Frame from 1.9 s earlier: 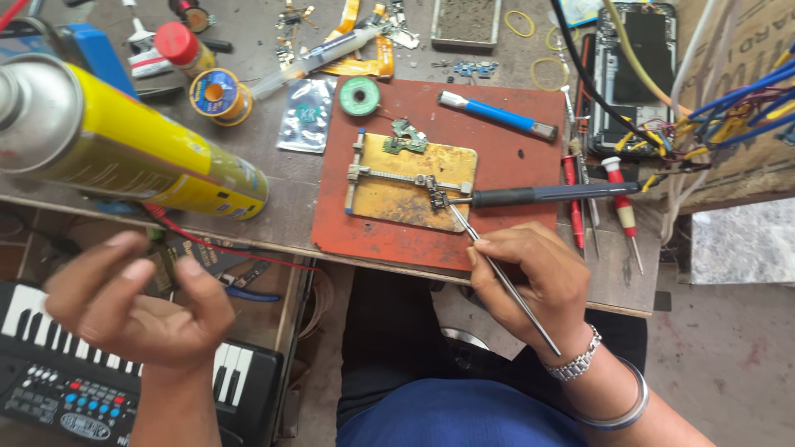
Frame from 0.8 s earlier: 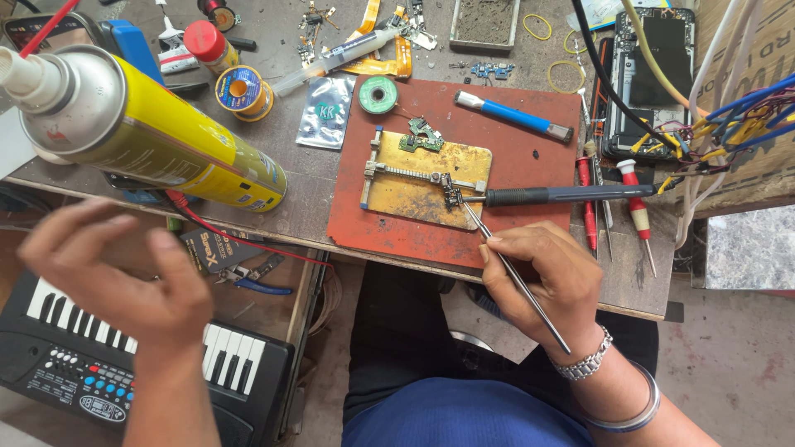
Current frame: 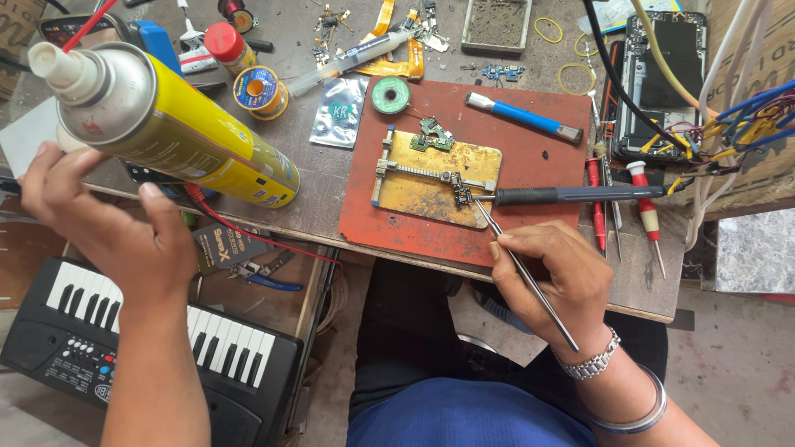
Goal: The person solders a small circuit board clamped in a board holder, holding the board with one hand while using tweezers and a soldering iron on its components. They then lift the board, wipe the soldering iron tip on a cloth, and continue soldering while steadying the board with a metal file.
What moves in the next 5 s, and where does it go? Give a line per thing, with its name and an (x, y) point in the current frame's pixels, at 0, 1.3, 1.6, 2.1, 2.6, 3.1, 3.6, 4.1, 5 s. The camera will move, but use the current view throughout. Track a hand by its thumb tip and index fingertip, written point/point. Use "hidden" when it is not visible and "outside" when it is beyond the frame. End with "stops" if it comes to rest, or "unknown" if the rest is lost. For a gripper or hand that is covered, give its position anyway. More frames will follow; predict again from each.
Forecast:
long metal tweezers: (525, 274) (547, 245) (557, 243) (423, 239) (389, 257) (334, 295) (238, 223) (178, 142) (196, 104)
left hand: (144, 195)/(92, 161) (265, 213)/(241, 208) (419, 218)/(405, 199) (379, 193)/(362, 150) (348, 207)/(325, 164) (297, 237)/(267, 203) (211, 171)/(173, 130) (158, 101)/(118, 55) (175, 65)/(137, 17)
right hand: (498, 246)/(507, 240) (519, 218)/(531, 213) (522, 216)/(537, 206) (409, 217)/(415, 209) (376, 237)/(381, 229) (323, 272)/(326, 268) (240, 204)/(237, 196) (185, 130)/(179, 118) (201, 96)/(196, 82)

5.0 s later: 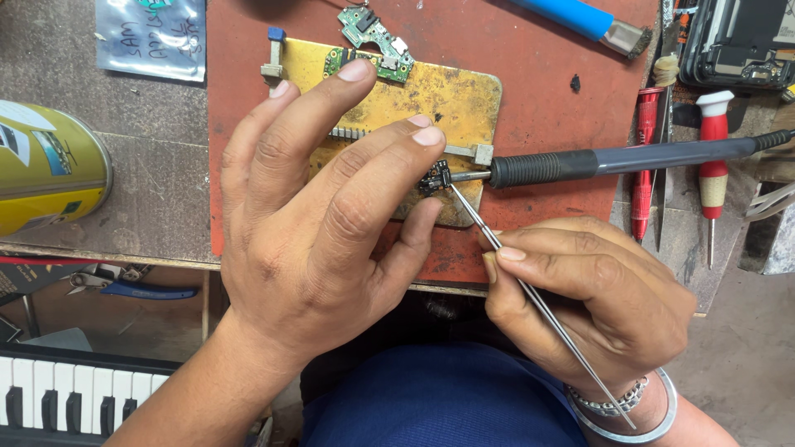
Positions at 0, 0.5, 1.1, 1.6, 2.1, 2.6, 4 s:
long metal tweezers: (542, 307) (580, 295) (644, 305) (686, 330) (675, 316) (678, 308) (690, 311)
left hand: (432, 186)/(427, 132) (468, 179)/(477, 122) (529, 193)/(569, 145) (575, 220)/(625, 187) unknown
right hand: (491, 248)/(512, 243) (526, 237)/(553, 233) (587, 248)/(614, 245) (624, 271)/(657, 271) (616, 261)/(650, 258) (615, 255)/(650, 251) (630, 257)/(665, 256)

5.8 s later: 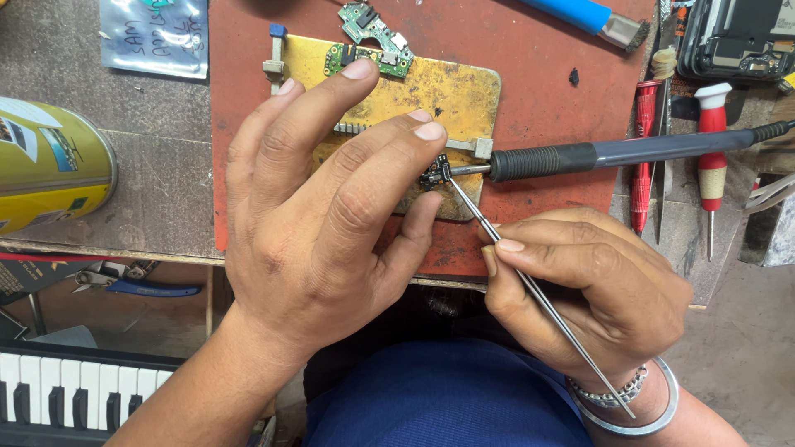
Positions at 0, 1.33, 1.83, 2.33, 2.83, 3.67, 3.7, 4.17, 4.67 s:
long metal tweezers: (542, 298) (535, 285) (534, 280) (534, 276) (537, 292) (541, 288) stops
left hand: (432, 181)/(429, 130) (427, 175)/(423, 121) (425, 169)/(420, 113) (422, 166)/(417, 108) (430, 172)/(428, 117) stops
right hand: (488, 241)/(512, 238) (485, 231)/(507, 225) (480, 226)/(505, 222) (482, 223)/(507, 218) (484, 239)/(505, 233) (487, 233)/(510, 227) (488, 234)/(511, 228) stops

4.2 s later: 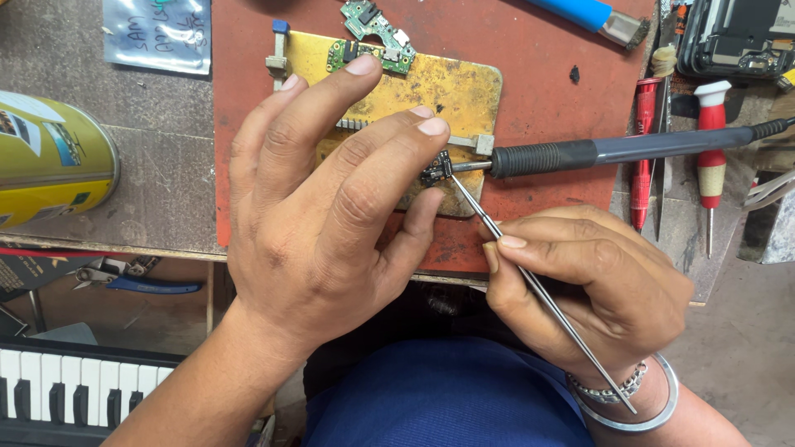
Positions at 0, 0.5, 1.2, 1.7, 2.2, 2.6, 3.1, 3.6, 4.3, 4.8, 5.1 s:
long metal tweezers: (543, 294) (542, 293) (532, 272) (533, 259) (533, 250) (548, 266) (548, 266) (552, 265) (552, 258) (549, 246) (551, 246)
right hand: (491, 238)/(514, 235) (490, 235)/(511, 233) (483, 232)/(510, 224) (483, 221)/(506, 208) (485, 209)/(510, 198) (493, 211)/(520, 206) (492, 213)/(516, 204) (496, 211)/(521, 204) (498, 211)/(526, 199) (497, 202)/(521, 192) (496, 198)/(521, 187)

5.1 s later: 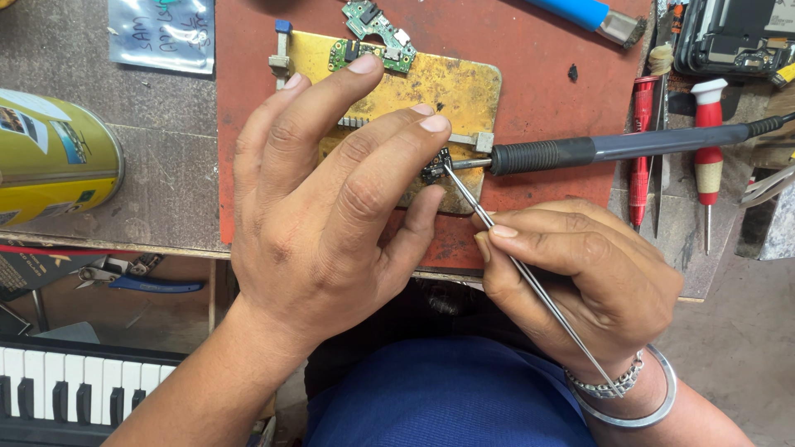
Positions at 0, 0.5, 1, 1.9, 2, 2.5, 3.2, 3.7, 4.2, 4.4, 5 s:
long metal tweezers: (533, 281) (540, 281) (543, 236) (577, 273) (584, 284) (609, 320) (621, 331) (631, 334) (630, 330) (633, 334) (640, 350)
left hand: (428, 179)/(433, 123) (430, 172)/(436, 114) (439, 146)/(446, 69) (496, 168)/(514, 96) (500, 173)/(521, 100) (518, 194)/(543, 126) (525, 201)/(560, 128) (537, 203)/(575, 130) unknown
right hand: (482, 232)/(504, 225) (488, 226)/(515, 224) (502, 192)/(528, 174) (537, 223)/(570, 214) (541, 234)/(575, 226) (552, 256)/(593, 255) (563, 264)/(607, 264) (566, 265)/(616, 271) (569, 266)/(616, 265) (570, 269)/(618, 268) (574, 276)/(623, 282)

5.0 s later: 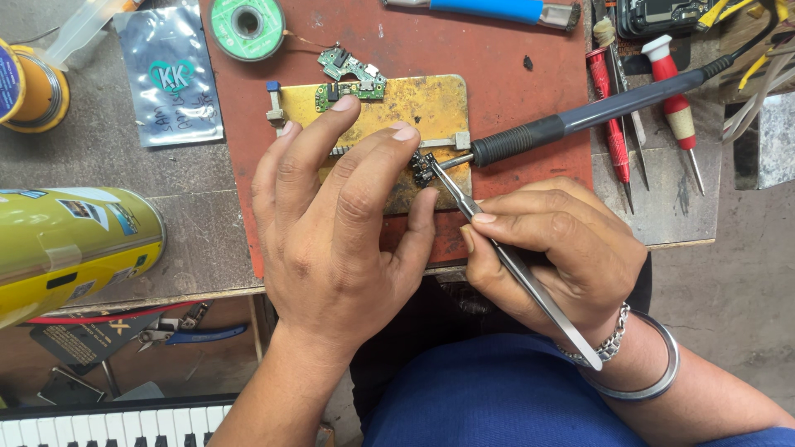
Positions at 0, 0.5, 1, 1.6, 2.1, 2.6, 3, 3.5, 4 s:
long metal tweezers: (514, 264) (516, 268) (526, 277) (518, 269) (517, 275) (516, 275) (515, 274) (511, 267) (509, 264)

